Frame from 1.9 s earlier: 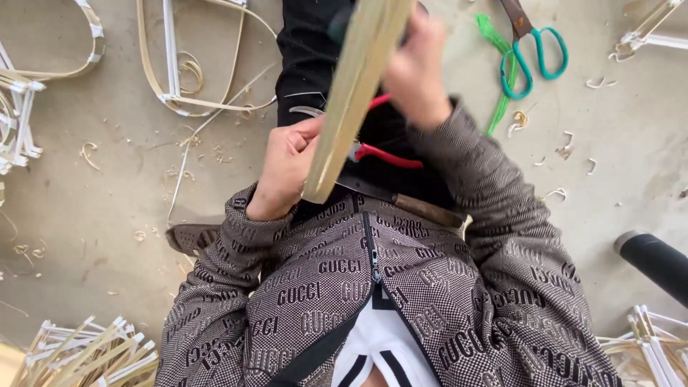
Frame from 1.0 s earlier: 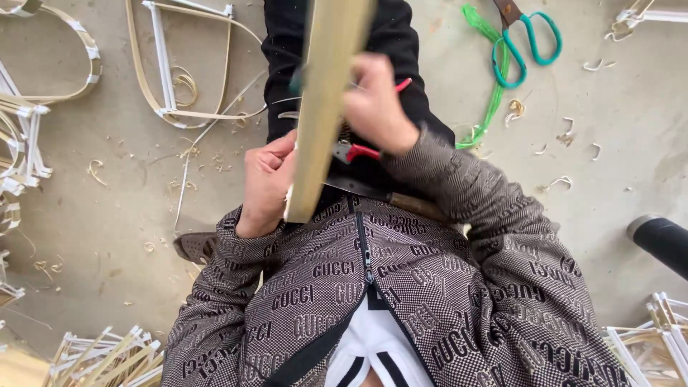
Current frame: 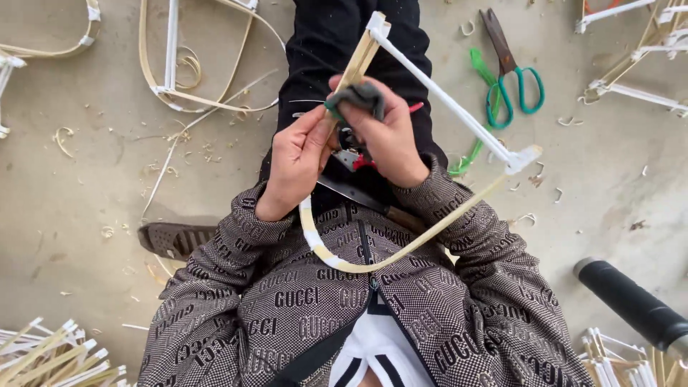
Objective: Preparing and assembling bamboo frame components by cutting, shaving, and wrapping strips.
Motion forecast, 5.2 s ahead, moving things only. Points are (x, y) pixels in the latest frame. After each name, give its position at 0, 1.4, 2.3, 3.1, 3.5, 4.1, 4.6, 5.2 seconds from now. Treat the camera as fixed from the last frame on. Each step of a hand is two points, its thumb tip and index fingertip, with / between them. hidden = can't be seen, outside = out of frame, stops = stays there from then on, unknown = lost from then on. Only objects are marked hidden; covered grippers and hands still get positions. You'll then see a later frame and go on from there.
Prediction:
D-shaped bamboo frame with white crossbar: (403, 151) (301, 229) (314, 233) (303, 231) (341, 171) (332, 176) (318, 229) (309, 235)
grey cloth glove: (358, 101) (371, 52) stops
red-handled pruning shears: (353, 151) (408, 103) (446, 128) (415, 129) (398, 124) (458, 119) (396, 131) (373, 143)
left hand: (327, 126)/(342, 115) (314, 133)/(328, 113) (334, 142)/(343, 109) (330, 136)/(348, 117) (350, 118)/(367, 99) (347, 111)/(364, 78) (340, 134)/(356, 114) (338, 151)/(352, 128)
right hand: (348, 97)/(343, 73) (405, 126)/(423, 93) (416, 147)/(410, 111) (395, 153)/(387, 126) (398, 136)/(398, 105) (426, 136)/(429, 94) (397, 152)/(401, 101) (382, 154)/(375, 110)

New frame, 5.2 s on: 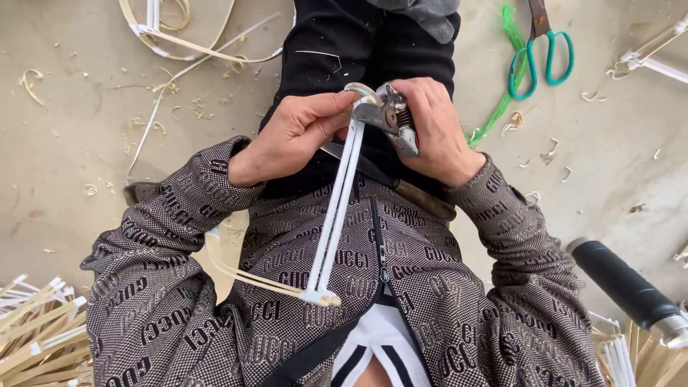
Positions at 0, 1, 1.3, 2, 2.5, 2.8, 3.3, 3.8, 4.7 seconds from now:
D-shaped bamboo frame with white crossbar: (306, 215) (328, 192) (340, 215) (332, 219) (322, 225) (316, 233) (311, 235) (193, 130) hidden
D-shaped bamboo frame with white crossbar: (220, 22) (220, 22) (220, 22) (220, 22) (220, 22) (220, 22) (220, 22) (220, 22) (229, 40)
red-handled pruning shears: (387, 113) (422, 56) (441, 78) (608, 78) (429, 104) (397, 128) (387, 124) (362, 98) (362, 98)
left hand: (346, 119)/(366, 93) (343, 101)/(353, 61) (389, 110)/(402, 100) (358, 97)/(375, 80) (353, 108)/(369, 92) (350, 119)/(365, 96) (345, 130)/(363, 107) (188, 16)/(202, 18) (201, 48)/(192, 56)
right hand: (393, 125)/(395, 73) (359, 90)/(369, 59) (391, 127)/(408, 77) (483, 99)/(519, 53) (435, 137)/(435, 70) (411, 155)/(404, 87) (399, 136)/(393, 101) (372, 175)/(382, 84) outside

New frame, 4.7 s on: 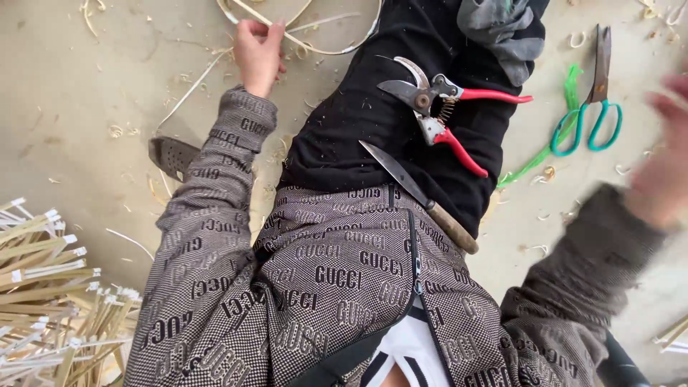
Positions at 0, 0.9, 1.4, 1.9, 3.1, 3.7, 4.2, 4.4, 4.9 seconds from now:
D-shaped bamboo frame with white crossbar: (306, 19) (355, 96) (386, 106) (488, 98) (330, 89) (416, 89) (460, 146) (445, 172) (366, 202)
grey cloth glove: (500, 32) (532, 56) (521, 84) hidden (514, 40) (521, 43) stops
red-handled pruning shears: (441, 108) (441, 108) (441, 108) (441, 108) (441, 108) (441, 108) (441, 108) (441, 108) (459, 112)
left hand: (276, 19)/(264, 24) (345, 30)/(368, 31) (318, 14)/(337, 22) (443, 180)/(437, 65) (357, 20)/outside (349, 7)/outside (370, 209)/(405, 161) (363, 203)/(406, 178) (432, 121)/(455, 98)
right hand: (660, 74)/(649, 51) (517, 58)/(547, 35) (527, 87)/(536, 62) (457, 93)/(449, 68) (508, 66)/(516, 22) (472, 157)/(475, 101) (491, 115)/(488, 88) (478, 121)/(475, 102) (449, 153)/(478, 84)

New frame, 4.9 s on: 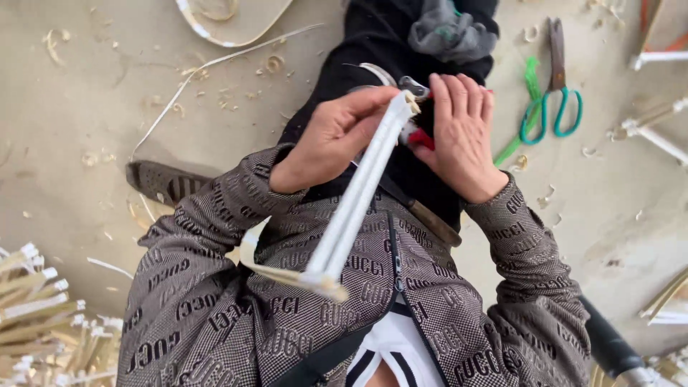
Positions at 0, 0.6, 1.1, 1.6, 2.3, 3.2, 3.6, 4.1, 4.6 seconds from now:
D-shaped bamboo frame with white crossbar: (333, 204) (355, 218) (345, 217) (330, 221) (308, 221) (315, 209) (311, 206) (304, 214) (297, 238)
red-handled pruning shears: (414, 108) (455, 125) (459, 132) (441, 148) (416, 142) (394, 121) (396, 119) (413, 148) (415, 95)
left hand: (387, 119)/(406, 94) (398, 116)/(419, 97) (399, 119)/(420, 100) (391, 132)/(416, 116) (367, 130)/(391, 114) (357, 121)/(377, 104) (357, 121)/(378, 102) (370, 140)/(392, 124) (365, 124)/(386, 113)
right hand: (415, 147)/(430, 78) (489, 132)/(503, 104) (459, 158)/(474, 94) (440, 175)/(450, 105) (421, 172)/(428, 103) (402, 138)/(404, 102) (407, 138)/(407, 107) (416, 170)/(418, 108) (413, 123)/(426, 102)

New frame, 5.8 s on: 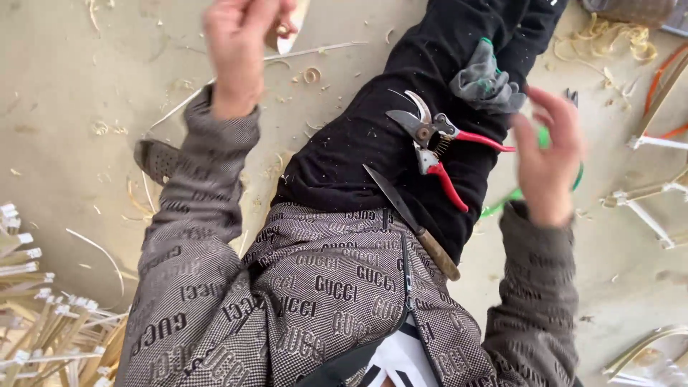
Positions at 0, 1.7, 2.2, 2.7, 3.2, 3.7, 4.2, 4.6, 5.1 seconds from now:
D-shaped bamboo frame with white crossbar: (285, 19) (488, 63) (481, 66) (468, 67) (495, 66) (585, 99) (582, 114) (517, 45) (611, 133)
grey cloth glove: (486, 82) hidden hidden hidden (413, 122) (438, 64) (441, 65) (423, 95) (482, 47)
left hand: outside/(282, 0) (404, 102)/(413, 66) (404, 96)/(413, 65) (391, 95)/(400, 68) (390, 99)/(405, 74) (424, 128)/(442, 118) (420, 130)/(437, 120) (370, 116)/(417, 99) (417, 143)/(426, 144)
right hand: (516, 118)/(530, 96) (467, 66)/(474, 70) unknown

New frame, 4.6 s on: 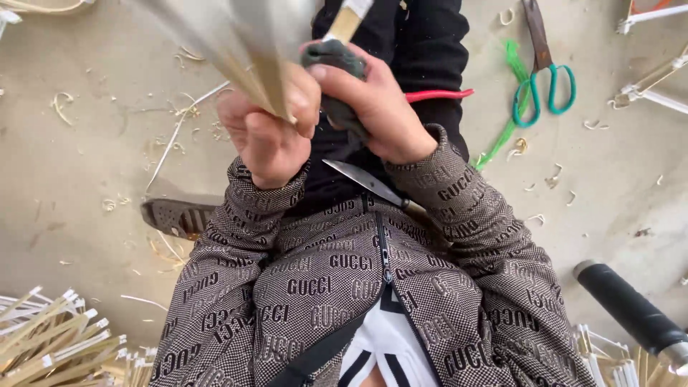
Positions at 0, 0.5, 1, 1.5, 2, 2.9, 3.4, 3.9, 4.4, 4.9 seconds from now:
D-shaped bamboo frame with white crossbar: (274, 43) (380, 97) (219, 59) (449, 93) (400, 45) (380, 53) (373, 89) (377, 92) (297, 31) (364, 61)
grey cloth glove: (337, 81) (381, 5) (379, 28) (360, 89) (381, 69) (420, 32) (408, 19) (396, 5) (406, 55) outside
left hand: (248, 140)/(300, 100) (300, 149)/(328, 139) (186, 84)/(219, 57) outside/(322, 15) (363, 80)/(383, 59) (347, 120)/(369, 105) (343, 111)/(365, 99) (330, 107)/(347, 100) (274, 106)/(249, 49) (297, 171)/(292, 127)
right hand: (332, 62)/(322, 40) (348, 14)/(355, 1) (363, 31)/(366, 2) (343, 109)/(340, 83) outside/(413, 12) outside (411, 5)/outside outside (408, 38)/outside outside

